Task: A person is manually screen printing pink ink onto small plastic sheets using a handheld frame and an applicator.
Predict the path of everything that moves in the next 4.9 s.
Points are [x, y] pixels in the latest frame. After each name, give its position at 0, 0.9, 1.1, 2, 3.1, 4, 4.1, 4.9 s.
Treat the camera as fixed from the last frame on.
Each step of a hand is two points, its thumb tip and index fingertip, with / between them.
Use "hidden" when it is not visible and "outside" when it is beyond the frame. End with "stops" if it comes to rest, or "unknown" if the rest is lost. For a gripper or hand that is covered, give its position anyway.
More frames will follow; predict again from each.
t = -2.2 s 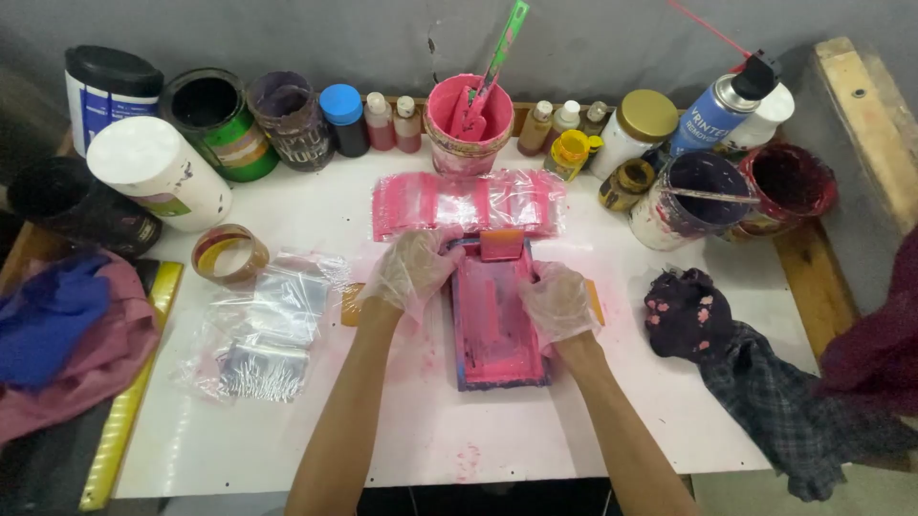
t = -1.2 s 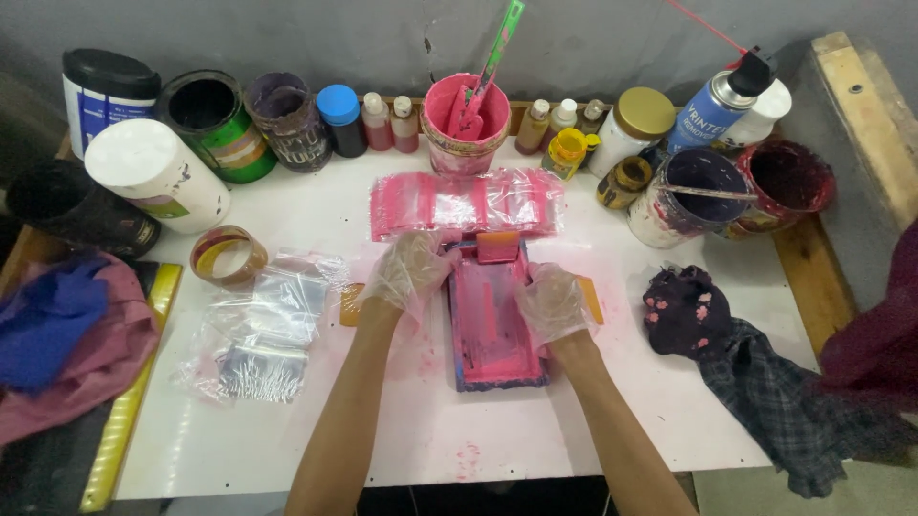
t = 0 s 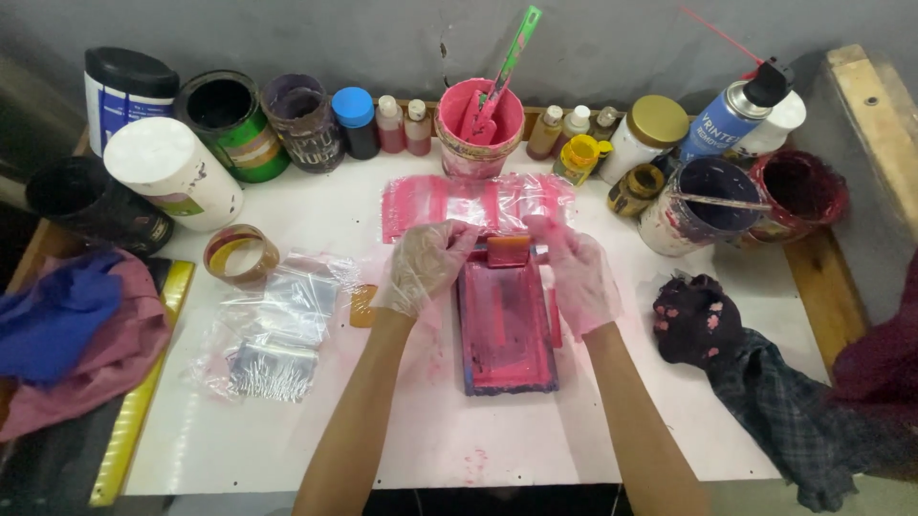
small orange squeegee coated in pink ink: [508, 251] [489, 252] [491, 253] [493, 256] [501, 276] [493, 258] [495, 258] [499, 294]
left hand: [475, 236]/[477, 236] [479, 276]/[472, 236] [477, 275]/[468, 237] [479, 293]/[477, 242] [474, 349]/[473, 264] stops
right hand: [540, 210]/[521, 221] [506, 263]/[510, 260] [508, 268]/[512, 266] [505, 265]/[504, 255] [511, 294]/[511, 284] [500, 266]/[494, 261] [499, 267]/[492, 263] [505, 292]/[489, 290]

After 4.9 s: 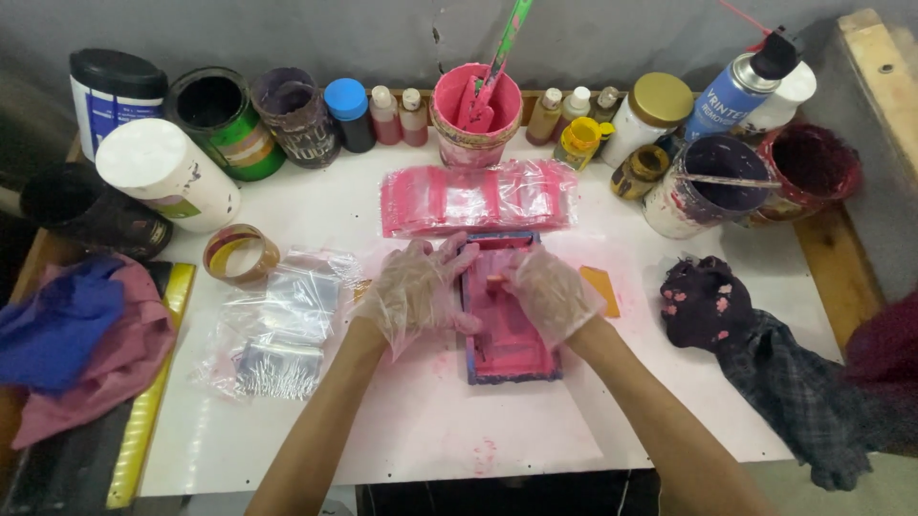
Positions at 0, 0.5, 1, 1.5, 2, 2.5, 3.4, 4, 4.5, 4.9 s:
small orange squeegee coated in pink ink: [502, 284] [508, 327] [508, 313] [495, 261] [504, 336] [500, 266] [495, 251] [507, 335] [496, 269] [510, 351]
right hand: [507, 282]/[492, 280] [516, 316]/[494, 316] [512, 324]/[506, 315] [487, 293]/[484, 282] [515, 357]/[510, 341] [499, 299]/[495, 283] [494, 279]/[483, 275] [522, 353]/[509, 338] [498, 285]/[492, 267] [532, 347]/[530, 322]

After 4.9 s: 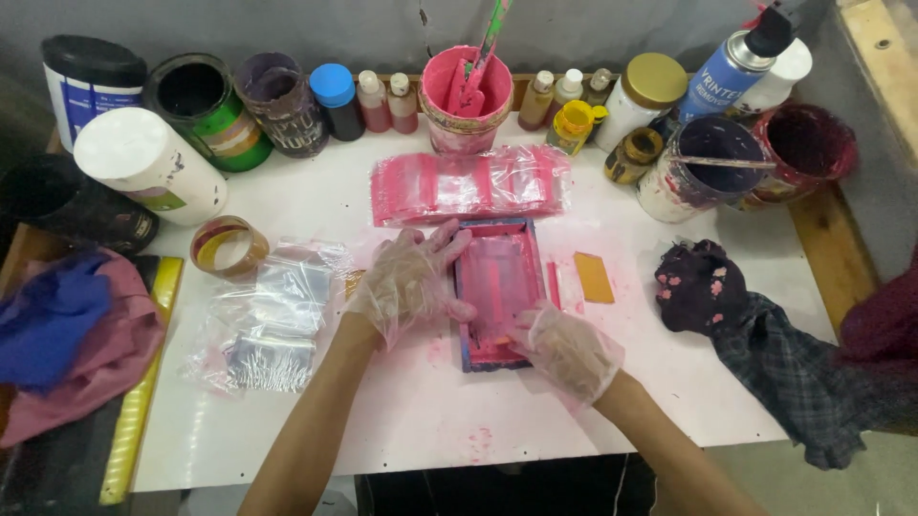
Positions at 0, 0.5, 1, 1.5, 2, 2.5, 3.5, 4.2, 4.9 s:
blue screen printing frame with pink ink: [502, 292] [507, 293] [506, 290] [501, 291] [426, 250] [401, 240] [398, 241] [432, 261] [442, 271]
small orange squeegee coated in pink ink: [505, 338] [505, 228] [510, 228] [510, 228] [419, 177] [384, 167] [379, 169] [428, 190] [445, 214]
left hand: [476, 323]/[471, 235] [478, 321]/[465, 238] [475, 256]/[448, 234] [480, 257]/[460, 256] [398, 223]/[383, 219] [360, 228]/[345, 217] [353, 228]/[339, 218] [397, 234]/[383, 220] [407, 250]/[397, 240]
right hand: [527, 334]/[524, 309] [504, 221]/[513, 195] [645, 220]/[604, 188] [612, 226]/[578, 190] [623, 221]/[575, 187] [655, 214]/[596, 183] [578, 256]/[584, 228] [573, 218]/[571, 199] [460, 223]/[462, 217]

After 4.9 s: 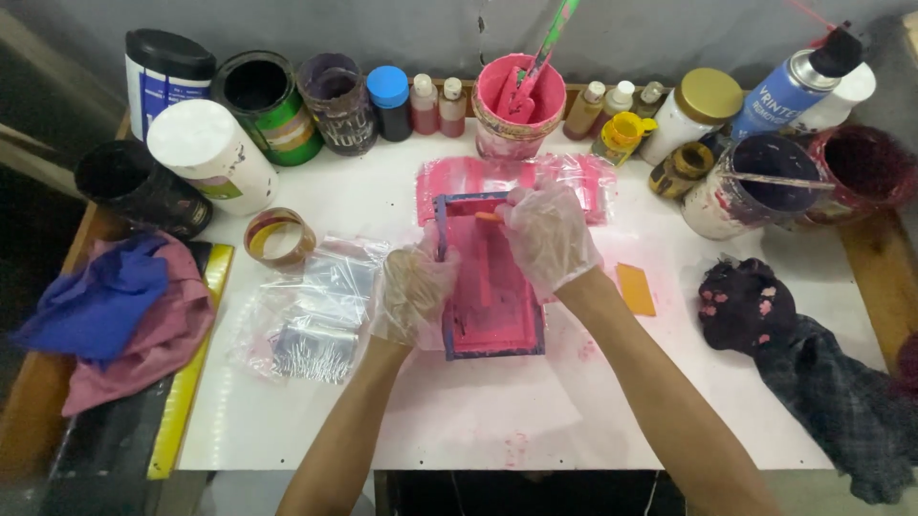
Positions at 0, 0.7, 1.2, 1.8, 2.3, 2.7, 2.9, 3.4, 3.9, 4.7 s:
blue screen printing frame with pink ink: [489, 275] [486, 277] [478, 273] [528, 238] [492, 290] stops
small orange squeegee coated in pink ink: [492, 219] [486, 322] [493, 293] [555, 163] [497, 227] [496, 244] [497, 243] [517, 228] [542, 219] [540, 218]
left hand: [457, 253]/[446, 242] [453, 256]/[443, 242] [446, 252]/[435, 253] [496, 211]/[476, 217] [462, 266]/[447, 253] [466, 280]/[447, 251] [466, 278]/[444, 249] [473, 266]/[449, 245] [480, 264]/[446, 237] [480, 260]/[447, 237]
right hand: [505, 229]/[508, 223] [501, 315]/[509, 309] [498, 310]/[497, 288] [559, 164]/[571, 151] [507, 229]/[514, 219] [507, 247]/[513, 236] [507, 246]/[514, 235] [524, 227]/[528, 219] [546, 212]/[554, 209] [538, 213]/[548, 209]

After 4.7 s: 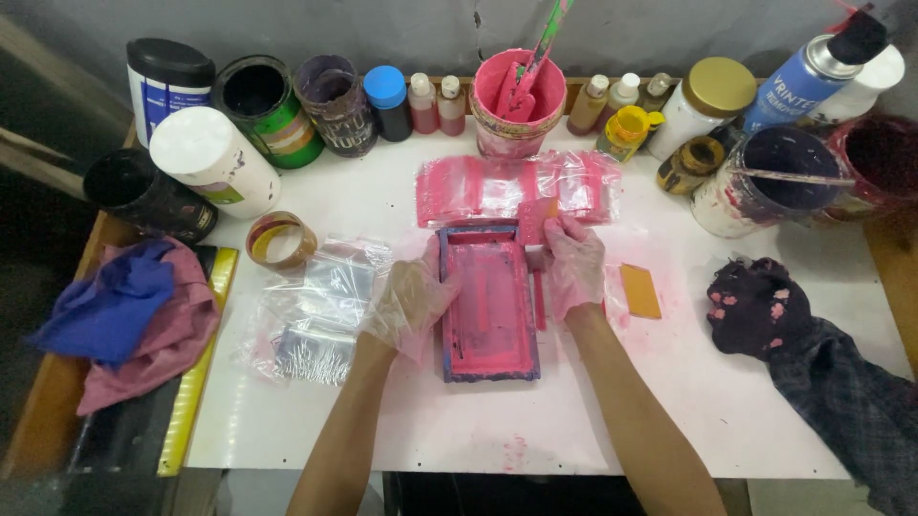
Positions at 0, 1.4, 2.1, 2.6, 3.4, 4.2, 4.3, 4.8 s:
small orange squeegee coated in pink ink: [536, 221] [483, 238] [477, 247] [480, 237] [480, 243] [480, 242] [481, 242] [483, 281]
left hand: [474, 264]/[444, 240] [482, 272]/[448, 242] [468, 277]/[447, 238] [466, 282]/[447, 254] [464, 274]/[444, 244] [468, 278]/[453, 246] [468, 276]/[453, 250] [469, 270]/[455, 259]
right hand: [534, 216]/[545, 210] [490, 242]/[490, 231] [479, 262]/[490, 258] [482, 245]/[490, 239] [484, 249]/[487, 240] [480, 252]/[481, 241] [486, 250]/[488, 240] [484, 268]/[500, 269]

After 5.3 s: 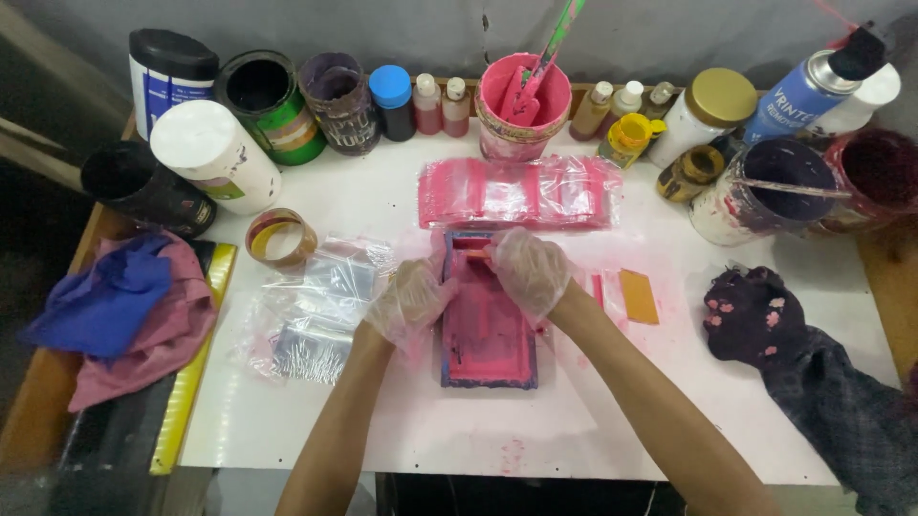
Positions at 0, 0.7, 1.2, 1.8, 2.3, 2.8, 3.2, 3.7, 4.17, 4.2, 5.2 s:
small orange squeegee coated in pink ink: [480, 255] [478, 249] [480, 304] [475, 268] [480, 324] [485, 253] [483, 343] [476, 253] [484, 360] stops
left hand: [471, 273]/[460, 257] [467, 281]/[453, 256] [461, 279]/[454, 261] [463, 279]/[455, 255] [445, 279]/[438, 231] [465, 283]/[457, 269] [464, 280]/[453, 270] [462, 286]/[453, 270] [462, 284]/[452, 264] [463, 284]/[453, 265] [461, 282]/[449, 257]
right hand: [478, 257]/[491, 253] [482, 256]/[489, 248] [488, 305]/[492, 296] [472, 277]/[468, 278] [502, 325]/[468, 319] [497, 264]/[469, 255] [506, 332]/[483, 322] [489, 263]/[471, 253] [511, 343]/[499, 333] [509, 339]/[497, 329] [507, 338]/[504, 328]

